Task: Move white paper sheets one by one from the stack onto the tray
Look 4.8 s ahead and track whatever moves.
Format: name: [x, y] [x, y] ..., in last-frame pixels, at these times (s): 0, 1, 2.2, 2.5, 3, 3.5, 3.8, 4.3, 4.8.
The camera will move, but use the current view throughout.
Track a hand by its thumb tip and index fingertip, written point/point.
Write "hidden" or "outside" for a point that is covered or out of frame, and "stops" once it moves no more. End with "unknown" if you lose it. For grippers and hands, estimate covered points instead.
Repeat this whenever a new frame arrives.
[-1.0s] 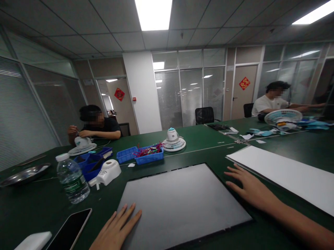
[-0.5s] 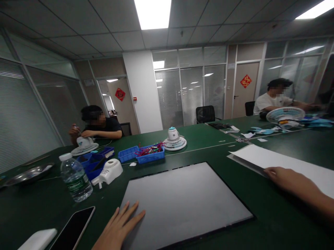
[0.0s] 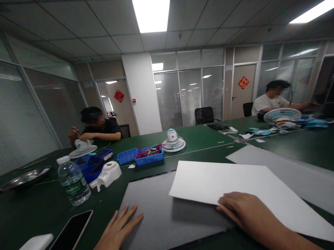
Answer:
opaque white paper sheet: [240, 194] [178, 205] [174, 203] stops
translucent paper sheet: [290, 174] [290, 174] [290, 174] [290, 174] [286, 182] [287, 183] [250, 184] [215, 188] [194, 194]
left hand: outside/[143, 217] [133, 249]/[140, 213] outside/[139, 213] [130, 249]/[136, 212] outside/[136, 213] outside/[133, 212] outside/[132, 211] outside/[133, 210] outside/[134, 211]
right hand: [220, 207]/[219, 208] [219, 203]/[215, 190] [218, 231]/[213, 190] [230, 186]/[228, 164] [248, 175]/[246, 173] [242, 174]/[241, 171] [230, 185]/[224, 177] [226, 189]/[224, 190] [221, 202]/[214, 194]

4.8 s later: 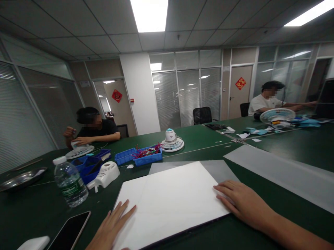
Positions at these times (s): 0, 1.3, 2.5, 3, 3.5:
translucent paper sheet: [193, 192] [173, 200] [172, 201] [172, 201] hidden
translucent paper sheet: [284, 174] [284, 174] [288, 175] [270, 182] [217, 192]
left hand: outside/[133, 210] [124, 231]/[132, 210] [124, 239]/[133, 212] [124, 244]/[133, 216] [124, 243]/[133, 215]
right hand: [219, 200]/[213, 193] [222, 219]/[206, 202] [254, 172]/[255, 166] [235, 179]/[235, 183] [220, 193]/[217, 184]

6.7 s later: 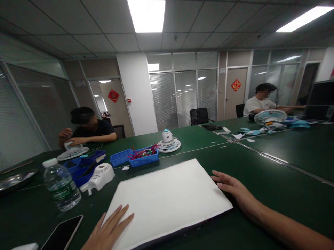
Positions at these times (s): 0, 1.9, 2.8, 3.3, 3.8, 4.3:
black flat tray panel: [168, 201] [256, 195] hidden hidden [172, 201] [172, 201]
opaque white paper sheet: [168, 199] [273, 177] [264, 166] stops
translucent paper sheet: [168, 199] [276, 179] [270, 166] [207, 183] [169, 199] [169, 198]
right hand: [217, 182]/[212, 172] [261, 197]/[252, 179] [269, 176]/[264, 175] [205, 209]/[190, 207] [197, 194]/[191, 185] [218, 185]/[213, 178]

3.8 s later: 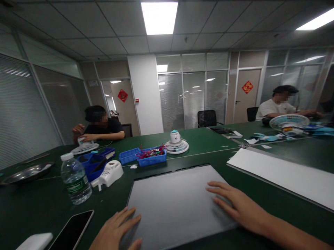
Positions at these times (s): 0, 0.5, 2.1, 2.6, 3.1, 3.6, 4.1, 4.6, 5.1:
opaque white paper sheet: [287, 174] [287, 174] [287, 174] [287, 174] [287, 174] [287, 174] [287, 174] [299, 189] [212, 211]
translucent paper sheet: [287, 174] [287, 174] hidden [223, 197] [195, 204] [186, 204] stops
right hand: [216, 202]/[207, 191] [237, 193]/[230, 185] unknown

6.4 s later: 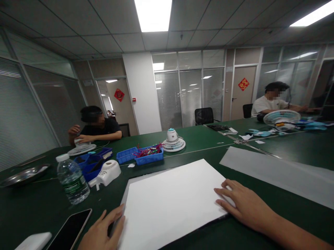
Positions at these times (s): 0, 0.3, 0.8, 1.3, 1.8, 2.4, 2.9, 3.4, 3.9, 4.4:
translucent paper sheet: [282, 174] [282, 174] [282, 174] [282, 174] [285, 177] [253, 187] [205, 190] [187, 194] [179, 197] [178, 197]
left hand: [122, 218]/[123, 208] [121, 217]/[123, 209] [122, 217]/[124, 210] [129, 227]/[129, 207] [129, 232]/[131, 208] [130, 236]/[130, 210] [130, 235]/[130, 209] [128, 233]/[129, 208] [129, 234]/[130, 207] [119, 221]/[126, 204]
right hand: [220, 201]/[214, 191] [220, 202]/[214, 191] [219, 209]/[212, 195] [224, 195]/[220, 186] [246, 173]/[247, 163] [224, 192]/[219, 190] [236, 175]/[237, 169] [223, 193]/[221, 179] [219, 202]/[216, 185] [218, 203]/[215, 186]

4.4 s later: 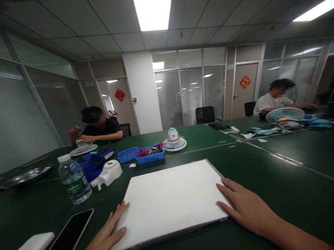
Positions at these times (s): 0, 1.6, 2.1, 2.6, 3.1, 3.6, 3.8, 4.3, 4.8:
black flat tray panel: [179, 202] [183, 199] [236, 221] [268, 213] [225, 214] [181, 201] [176, 200] stops
opaque white paper sheet: [177, 199] [182, 195] [244, 214] [321, 198] [304, 173] [293, 168] stops
translucent paper sheet: [179, 198] [183, 195] [257, 214] [327, 199] [305, 173] [300, 167] [287, 180] [180, 200] [168, 202]
left hand: [120, 222]/[127, 204] [134, 247]/[136, 207] [169, 231]/[175, 225] [225, 196]/[229, 187] [158, 218]/[175, 207] outside/[145, 219] [137, 233]/[136, 204] [117, 221]/[117, 198] [121, 235]/[125, 209]

